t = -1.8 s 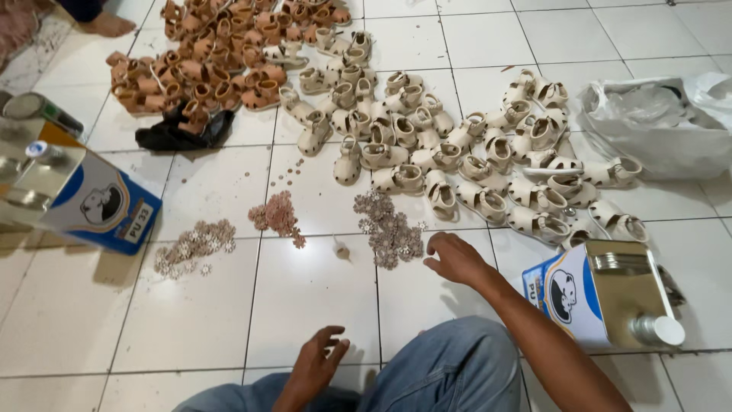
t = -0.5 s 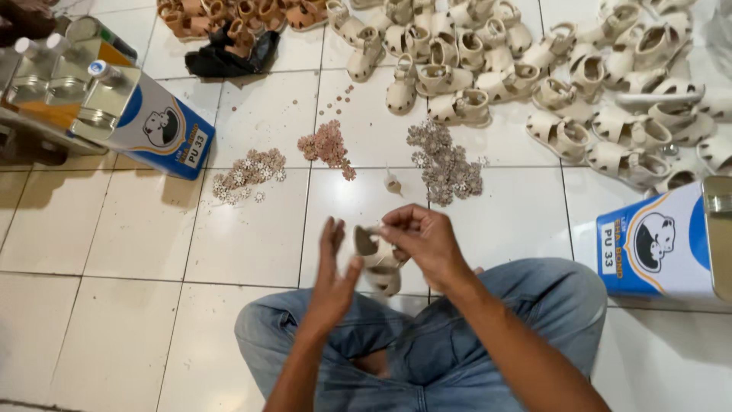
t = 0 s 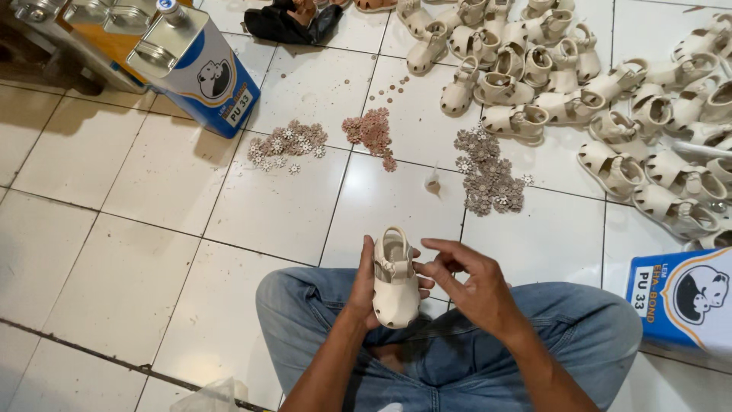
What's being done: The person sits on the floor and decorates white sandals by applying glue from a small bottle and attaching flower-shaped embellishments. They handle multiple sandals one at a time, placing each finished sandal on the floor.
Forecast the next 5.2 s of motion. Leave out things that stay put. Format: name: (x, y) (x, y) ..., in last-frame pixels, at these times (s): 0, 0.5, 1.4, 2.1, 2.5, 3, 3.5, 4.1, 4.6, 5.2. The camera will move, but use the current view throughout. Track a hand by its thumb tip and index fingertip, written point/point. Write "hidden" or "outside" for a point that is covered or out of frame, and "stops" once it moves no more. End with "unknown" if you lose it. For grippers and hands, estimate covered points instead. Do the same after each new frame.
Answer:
white toddler sandal: (395, 279) (395, 321) (380, 260) (379, 258) (379, 256) (376, 251) (380, 256) (387, 274) (384, 259) (376, 245)
small white glue bottle: (432, 184) (432, 184) (432, 184) (445, 206) (466, 245) (463, 268) (434, 247) (419, 260) (435, 254) (463, 284)
left hand: (364, 240)/(417, 256) (383, 263)/(432, 298) (357, 235)/(392, 240) (355, 235)/(398, 244) (354, 235)/(392, 234) (350, 231)/(389, 229) (362, 232)/(400, 235) (380, 241)/(409, 255) (367, 235)/(401, 241) (353, 229)/(390, 224)
right hand: (430, 272)/(425, 245) (417, 314)/(401, 273) (437, 208)/(453, 183) (444, 204)/(447, 197) (467, 253)/(457, 237) (451, 271)/(441, 270) (413, 250)/(414, 243) (394, 268)/(393, 263) (414, 256)/(423, 241) (447, 288)/(444, 274)

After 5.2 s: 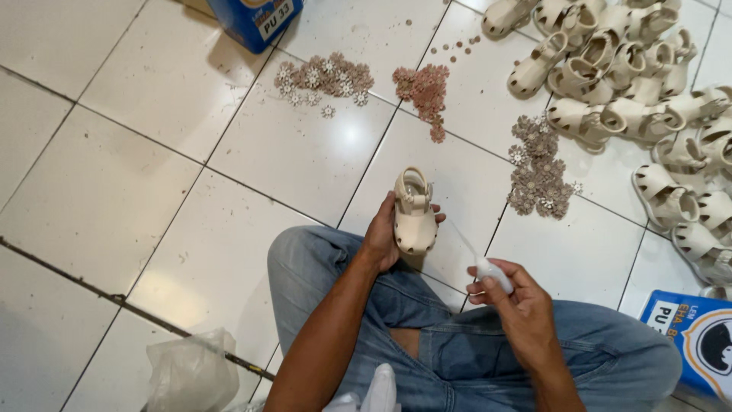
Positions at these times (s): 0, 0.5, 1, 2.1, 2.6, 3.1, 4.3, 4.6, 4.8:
white toddler sandal: (414, 213) (422, 200) (444, 223) (477, 206) (470, 208) stops
small white glue bottle: (493, 275) (504, 257) (557, 290) (625, 295) (607, 288) (599, 286) (589, 288) stops
left hand: (391, 189)/(432, 193) (399, 179)/(426, 183) (429, 215)/(455, 204) (445, 180)/(491, 188) (433, 185)/(466, 187) (429, 186)/(463, 190) (430, 189)/(457, 194) stops
right hand: (488, 277)/(484, 262) (504, 264)/(509, 247) (555, 297)/(561, 275) (623, 300)/(640, 278) (601, 289)/(618, 272) (593, 286)/(614, 267) (583, 295)/(602, 269) stops

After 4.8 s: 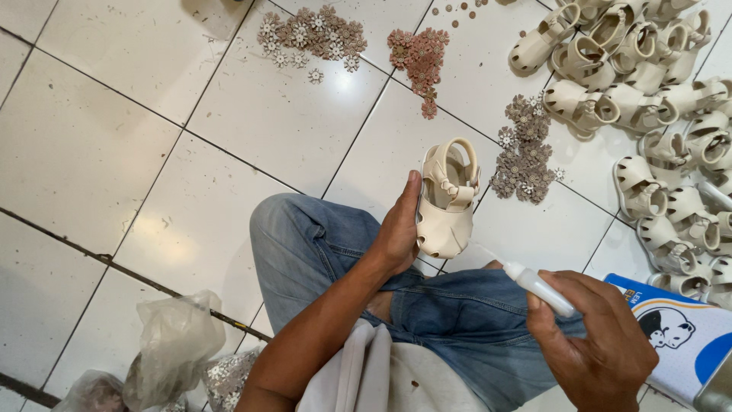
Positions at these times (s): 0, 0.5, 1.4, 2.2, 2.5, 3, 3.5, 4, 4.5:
white toddler sandal: (447, 199) (449, 200) (445, 200) (447, 204) (446, 204) (448, 205) (436, 202) (392, 196) (402, 195)
small white glue bottle: (540, 290) (541, 290) (541, 289) (538, 292) (540, 295) (545, 295) (548, 284) (457, 157) (452, 152)
left hand: (411, 177)/(438, 177) (413, 177)/(440, 176) (411, 177)/(445, 180) (415, 181)/(445, 184) (414, 180)/(440, 183) (415, 181)/(446, 185) (404, 176)/(444, 184) (364, 167)/(411, 182) (375, 165)/(422, 182)
right hand: (533, 291)/(553, 273) (533, 295)/(553, 277) (539, 293)/(556, 275) (531, 295)/(550, 277) (536, 297)/(554, 279) (538, 296)/(559, 278) (544, 288)/(558, 267) (448, 152)/(460, 144) (512, 168)/(522, 160)

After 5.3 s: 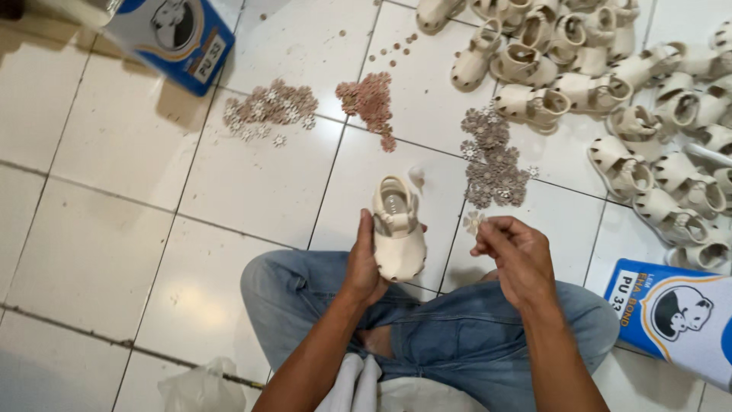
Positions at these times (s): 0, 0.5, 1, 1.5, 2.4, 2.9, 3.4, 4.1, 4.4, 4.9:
white toddler sandal: (398, 231) (409, 233) (408, 238) (406, 241) (430, 270) (430, 279) (434, 282) (438, 272) (438, 270) (431, 277)
taupe flower embellishment: (474, 222) (414, 270) (417, 270) (418, 272) (431, 302) (426, 307) (424, 308) (430, 302) (430, 299) (424, 299)
left hand: (362, 211)/(414, 217) (370, 222)/(409, 216) (368, 227)/(402, 218) (369, 232)/(400, 221) (402, 240)/(437, 253) (413, 245)/(439, 262) (419, 248)/(444, 271) (418, 243)/(439, 258) stops
right hand: (484, 226)/(479, 226) (425, 276)/(429, 275) (426, 274)/(428, 275) (423, 276)/(427, 279) (432, 309)/(431, 299) (425, 311)/(428, 318) (431, 313)/(431, 325) (432, 303)/(432, 309) (431, 297)/(433, 309) (430, 304)/(431, 315)

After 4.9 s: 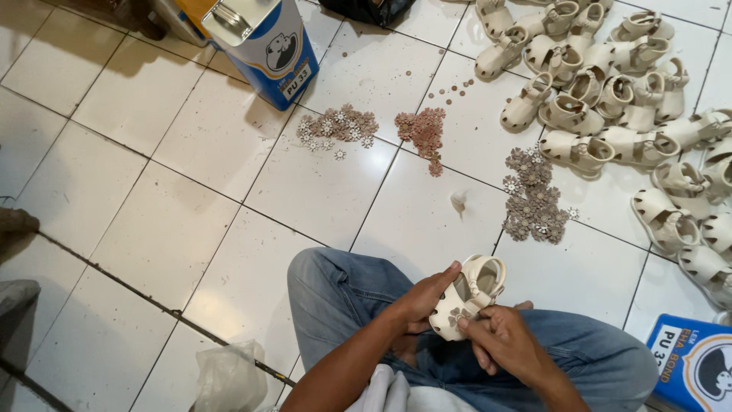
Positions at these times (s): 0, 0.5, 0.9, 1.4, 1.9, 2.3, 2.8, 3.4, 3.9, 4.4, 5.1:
white toddler sandal: (467, 296) (460, 293) (456, 283) (442, 264) (443, 264) (450, 270) (455, 296) (457, 292) (394, 254) (407, 256) (445, 263)
small white glue bottle: (459, 201) (459, 201) (459, 201) (459, 201) (459, 201) (459, 201) (459, 201) (459, 201) (459, 201) (490, 236) (563, 290)
taupe flower embellishment: (457, 316) (450, 311) (451, 306) (447, 283) (445, 283) (454, 292) (446, 315) (445, 312) (388, 268) (389, 272) (424, 281)
left hand: (455, 263)/(474, 282) (450, 262)/(472, 283) (438, 254)/(458, 270) (417, 245)/(451, 255) (419, 245)/(453, 256) (427, 248)/(455, 256) (445, 263)/(465, 283) (445, 259)/(465, 278) (377, 230)/(413, 241) (389, 237)/(428, 246) (428, 249)/(456, 253)
right hand: (464, 321)/(463, 334) (456, 317)/(452, 325) (453, 307)/(452, 305) (453, 316)/(457, 283) (466, 301)/(466, 282) (467, 295)/(469, 281) (446, 318)/(446, 325) (447, 310)/(443, 316) (454, 216)/(480, 193) (483, 234)/(487, 234) (561, 299)/(568, 275)

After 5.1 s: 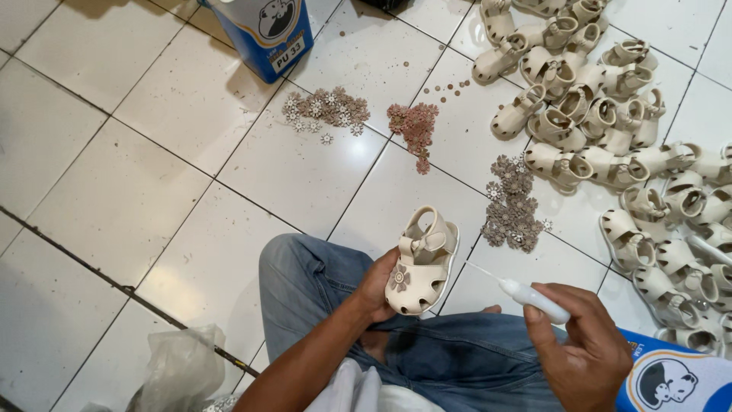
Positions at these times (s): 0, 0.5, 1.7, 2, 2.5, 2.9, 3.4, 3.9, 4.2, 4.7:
white toddler sandal: (422, 262) (424, 268) (430, 269) (430, 268) (426, 269) (413, 271) (373, 275) (369, 281) (365, 278) (382, 273)
small white glue bottle: (535, 301) (523, 297) (524, 301) (524, 299) (521, 299) (528, 284) (446, 214) (436, 207) stops
taupe flower embellishment: (399, 278) (402, 283) (406, 285) (406, 284) (402, 284) (389, 286) (350, 288) (345, 292) (341, 292) (359, 285)
left hand: (407, 246)/(434, 253) (406, 249)/(432, 257) (409, 251)/(434, 257) (410, 250)/(436, 257) (407, 252)/(431, 259) (397, 255)/(423, 261) (360, 259)/(383, 265) (357, 267)/(378, 269) (354, 260)/(374, 261) (368, 258)/(394, 265)
right hand: (533, 309)/(543, 287) (518, 300)/(529, 280) (518, 304)/(531, 285) (518, 303)/(530, 284) (515, 302)/(527, 282) (526, 289)/(532, 270) (440, 208)/(448, 203) (490, 200)/(499, 193) (514, 188)/(522, 180) (525, 194)/(528, 193)

